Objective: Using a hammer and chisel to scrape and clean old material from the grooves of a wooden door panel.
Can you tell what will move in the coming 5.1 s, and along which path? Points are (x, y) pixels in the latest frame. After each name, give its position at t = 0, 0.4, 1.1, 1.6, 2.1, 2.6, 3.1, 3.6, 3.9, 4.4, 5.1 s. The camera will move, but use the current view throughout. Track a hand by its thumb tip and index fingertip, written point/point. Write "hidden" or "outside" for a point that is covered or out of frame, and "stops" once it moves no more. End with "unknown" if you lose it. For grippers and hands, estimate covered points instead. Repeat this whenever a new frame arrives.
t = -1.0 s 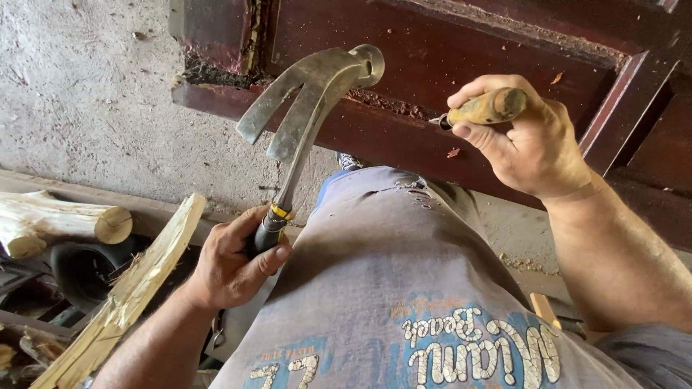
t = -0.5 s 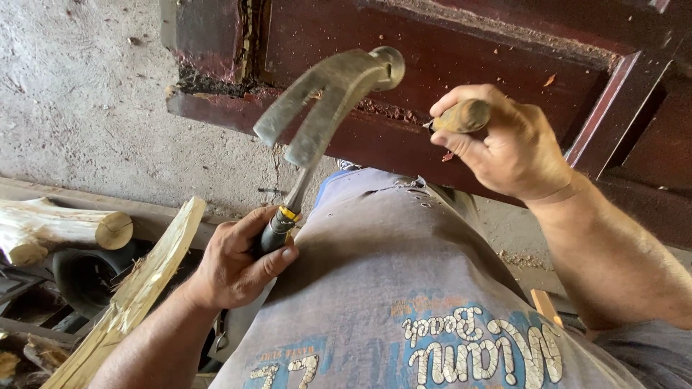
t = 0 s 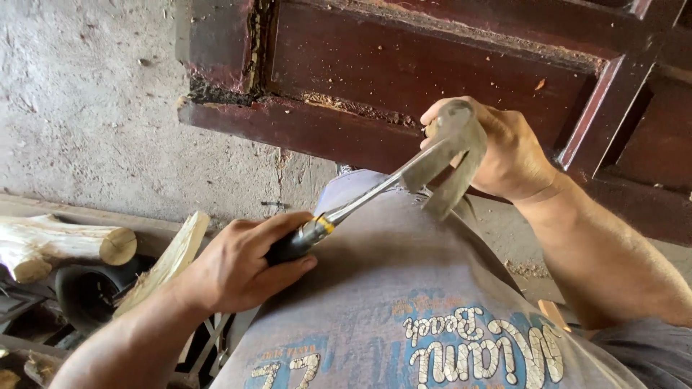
steel claw hammer with black and yellow grip: (381, 190) (359, 185) (345, 201) (306, 172) (317, 169) (322, 167) (350, 172) (376, 200) (393, 199) (401, 187) (358, 174)
wooden-handled chisel: (435, 130) (452, 127) (427, 180) (494, 139) (475, 125) (462, 118) (444, 119) (428, 139) (441, 139) (458, 142) (509, 133)
left hand: (312, 263)/(316, 228) (300, 265)/(306, 225) (294, 271)/(295, 232) (285, 265)/(281, 233) (295, 263)/(288, 228) (297, 258)/(293, 224) (307, 256)/(303, 219) (311, 261)/(318, 233) (322, 259)/(326, 223) (326, 258)/(335, 220) (318, 261)/(312, 217)
right hand: (460, 133)/(475, 133) (438, 136)/(441, 126) (428, 178)/(425, 183) (468, 145)/(479, 124) (451, 136)/(463, 110) (440, 133)/(449, 113) (423, 135)/(428, 120) (438, 162)/(425, 144) (484, 157)/(442, 141) (481, 151)/(495, 155) (489, 145)/(498, 120)

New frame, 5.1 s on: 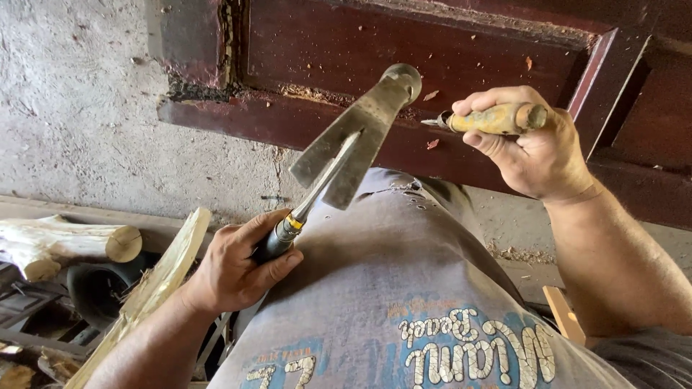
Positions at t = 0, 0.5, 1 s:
steel claw hammer with black and yellow grip: (335, 168) (329, 164) (247, 131)
wooden-handled chisel: (487, 120) (432, 100) (349, 151)
left hand: (296, 258)/(289, 213) (295, 257)/(288, 215) (268, 234)/(268, 219)
right hand: (467, 133)/(475, 107) (415, 126)/(430, 85) (348, 158)/(339, 129)

